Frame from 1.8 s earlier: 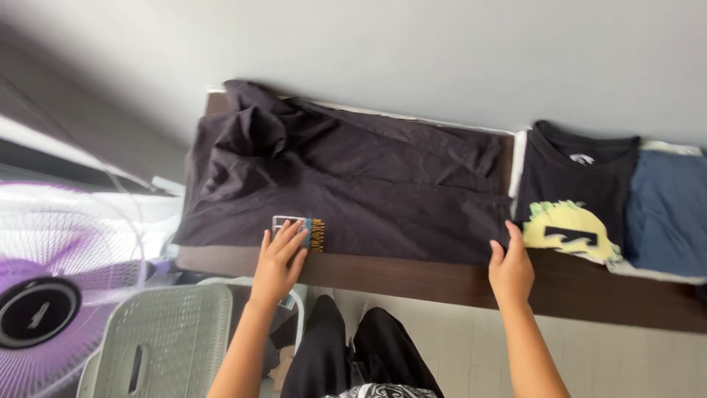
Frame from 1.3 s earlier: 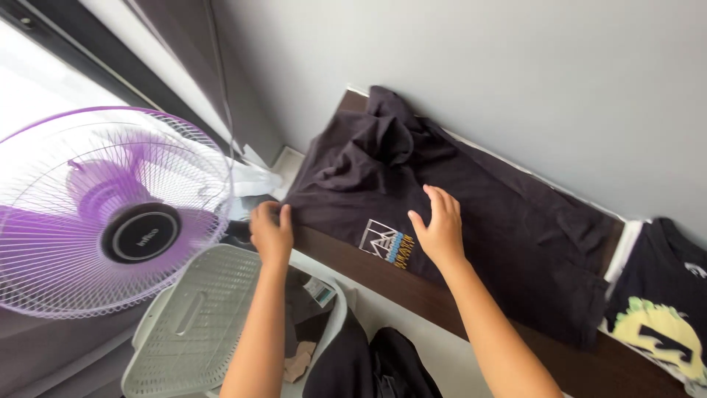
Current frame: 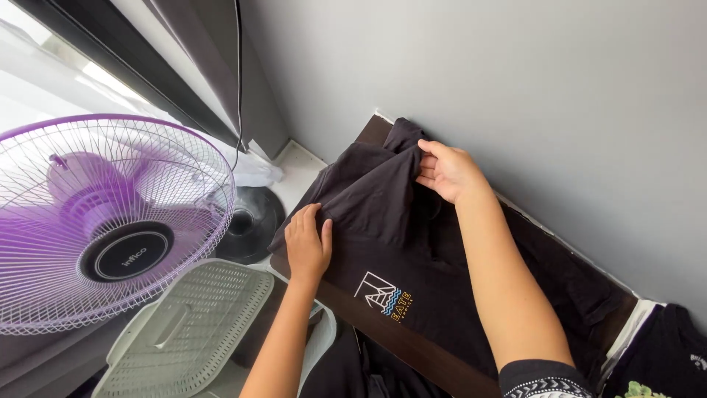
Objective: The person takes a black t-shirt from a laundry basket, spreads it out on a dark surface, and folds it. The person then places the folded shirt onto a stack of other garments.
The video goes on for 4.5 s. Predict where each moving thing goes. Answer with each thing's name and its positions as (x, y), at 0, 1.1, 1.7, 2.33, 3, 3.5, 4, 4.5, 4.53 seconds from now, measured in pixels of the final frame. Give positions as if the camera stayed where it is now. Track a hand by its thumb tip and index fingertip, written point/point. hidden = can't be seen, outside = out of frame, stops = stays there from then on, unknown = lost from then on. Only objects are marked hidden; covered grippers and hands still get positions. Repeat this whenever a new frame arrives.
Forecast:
black t-shirt with small chest logo: (442, 260) (450, 254) (447, 254) (458, 249) (449, 245) stops
left hand: (328, 221)/(317, 206) (392, 140)/(392, 138) (388, 143)/(390, 143) (320, 214)/(325, 231) (337, 213)/(332, 194) (319, 221)/(328, 202) (334, 198)/(338, 181) (321, 228)/(324, 206) (330, 229)/(333, 207)
right hand: (424, 143)/(414, 148) (413, 216)/(420, 186) (440, 206)/(456, 202) (402, 300)/(392, 279) (409, 263)/(418, 247) (407, 256)/(411, 237) (398, 248)/(409, 231) (390, 250)/(402, 227) (390, 250)/(402, 227)

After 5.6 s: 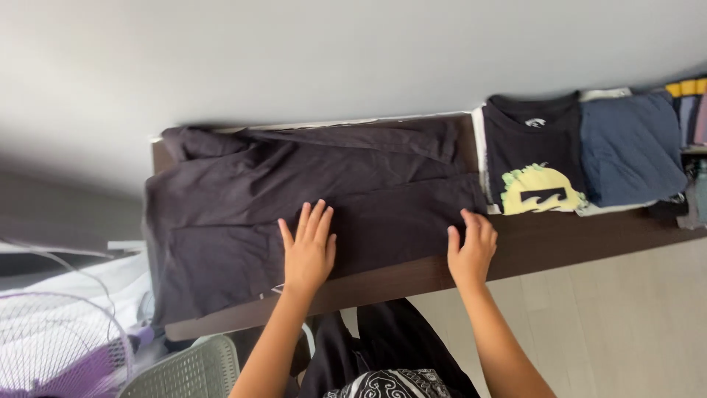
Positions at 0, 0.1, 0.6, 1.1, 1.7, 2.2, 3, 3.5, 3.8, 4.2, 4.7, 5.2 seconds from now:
black t-shirt with small chest logo: (312, 210) (311, 207) (308, 210) (313, 210) (315, 204) (316, 203) (316, 219) (331, 231) (333, 234) (331, 234) (319, 227) (315, 218)
left hand: (331, 235)/(326, 208) (331, 221)/(321, 194) (306, 217)/(305, 201) (342, 265)/(332, 245) (323, 272)/(322, 268) (325, 271)/(324, 268) (331, 298)/(327, 290) (180, 313)/(165, 320) (191, 322)/(188, 329) (187, 324)/(183, 331) (323, 281)/(322, 252) (347, 239)/(336, 215)
right hand: (451, 228)/(462, 212) (466, 216)/(478, 198) (445, 186)/(450, 177) (464, 222)/(478, 196) (472, 232)/(478, 206) (472, 229)/(479, 205) (457, 249)/(459, 228) (265, 259)/(265, 237) (267, 255)/(272, 246) (264, 260)/(269, 250) (333, 285)/(329, 264) (431, 224)/(432, 204)

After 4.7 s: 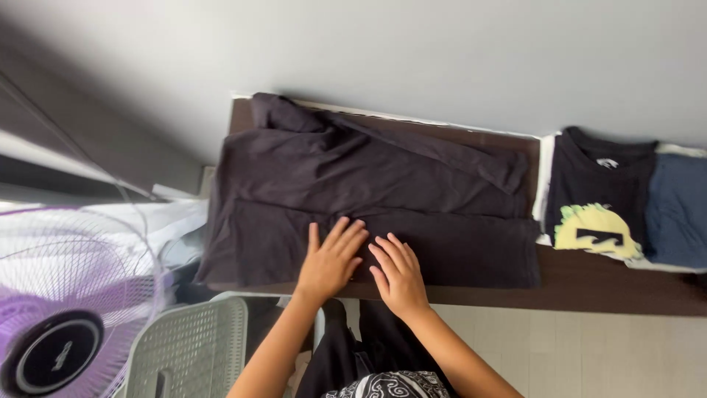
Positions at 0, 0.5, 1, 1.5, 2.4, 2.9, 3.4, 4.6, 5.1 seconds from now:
black t-shirt with small chest logo: (370, 205) (367, 194) (364, 200) (364, 198) (360, 198) (362, 194) (359, 199) (365, 197) (357, 214)
left hand: (361, 259)/(366, 230) (393, 223)/(389, 197) (361, 203)/(361, 192) (387, 212)/(383, 193) (406, 254)/(411, 221) (430, 249)/(433, 217) (427, 248)/(427, 216) (322, 111)/(319, 99) (312, 227)/(307, 219)
right hand: (371, 265)/(373, 243) (481, 231)/(488, 211) (513, 224)/(522, 214) (494, 225)/(511, 199) (511, 249)/(522, 239) (438, 241)/(449, 216) (424, 246)/(432, 219) (537, 146)/(536, 150) (524, 240)/(536, 243)

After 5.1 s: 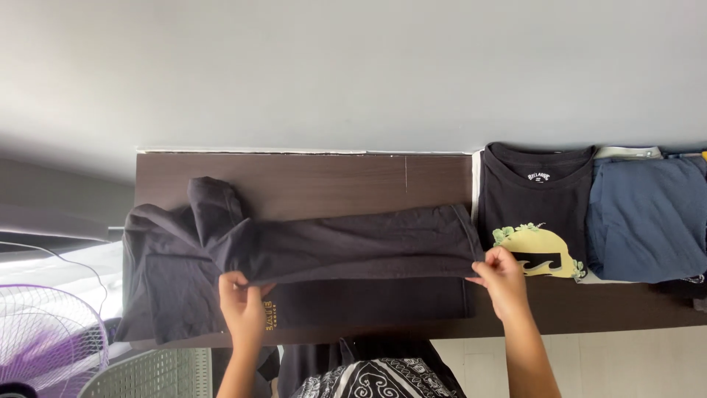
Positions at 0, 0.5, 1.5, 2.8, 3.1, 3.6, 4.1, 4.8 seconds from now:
black t-shirt with small chest logo: (298, 265) (292, 275) (291, 280) (296, 285) (301, 286) (302, 284) (305, 279) (322, 303)
left hand: (254, 285)/(247, 280) (265, 307)/(261, 293) (308, 231)/(303, 220) (354, 306)/(345, 301) (393, 263)/(401, 238) (398, 263)/(399, 227) (374, 281)/(367, 250) (188, 301)/(213, 284)
right hand: (476, 263)/(487, 266) (454, 276)/(463, 273) (456, 218)/(464, 218) (459, 279)/(467, 270) (406, 259)/(410, 238) (413, 242)/(431, 217) (413, 239)/(425, 216) (248, 311)/(238, 297)

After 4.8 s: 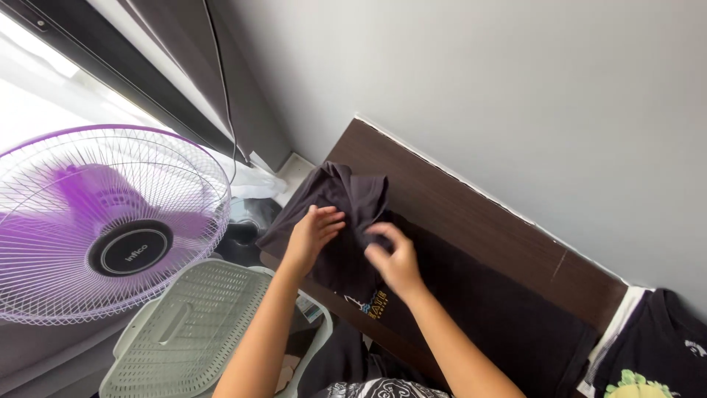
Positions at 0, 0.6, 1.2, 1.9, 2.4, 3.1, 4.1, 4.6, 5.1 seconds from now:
black t-shirt with small chest logo: (425, 285) (419, 296) (415, 283) (422, 282) (422, 290) (423, 294) (421, 294) (425, 312) (432, 312)
left hand: (313, 209)/(332, 209) (313, 257)/(320, 251) (323, 165)/(312, 174) (318, 153)/(308, 157) (313, 195)/(303, 201) (316, 187)/(305, 186) (327, 185)/(324, 158) (316, 255)/(320, 250) (319, 216)/(316, 225)
right hand: (368, 249)/(367, 232) (357, 271)/(353, 265) (419, 238)/(422, 229) (418, 238)/(424, 224) (361, 243)/(358, 219) (339, 208)/(324, 192) (338, 222)/(326, 207) (343, 348)/(330, 325) (417, 231)/(424, 221)

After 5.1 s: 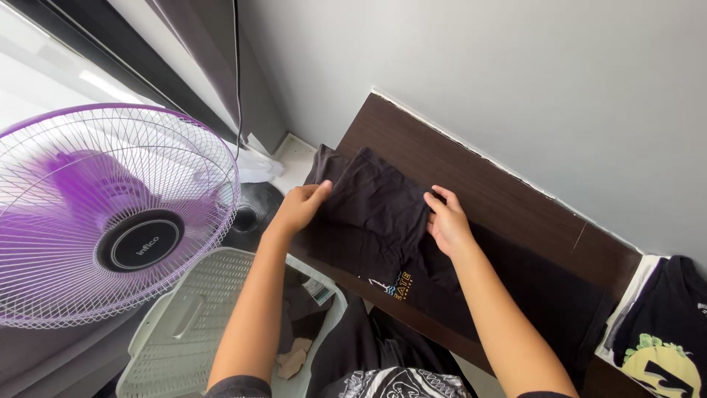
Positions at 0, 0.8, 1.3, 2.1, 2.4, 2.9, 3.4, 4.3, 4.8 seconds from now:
black t-shirt with small chest logo: (447, 271) (438, 274) (435, 274) (429, 267) (426, 267) (430, 273) (438, 269) (432, 254) (424, 252)
left hand: (327, 187)/(322, 197) (322, 218)/(314, 221) (334, 206)/(328, 200) (321, 206)/(310, 203) (326, 190)/(316, 193) (353, 225)/(363, 201) (342, 186)/(326, 154) (401, 266)/(394, 262) (424, 286)/(437, 261)
right hand: (427, 193)/(431, 185) (402, 228)/(405, 230) (403, 225)/(409, 229) (389, 241)/(403, 214) (394, 225)/(402, 209) (354, 227)/(363, 199) (375, 227)/(381, 199) (442, 286)/(448, 287) (467, 301)/(478, 291)

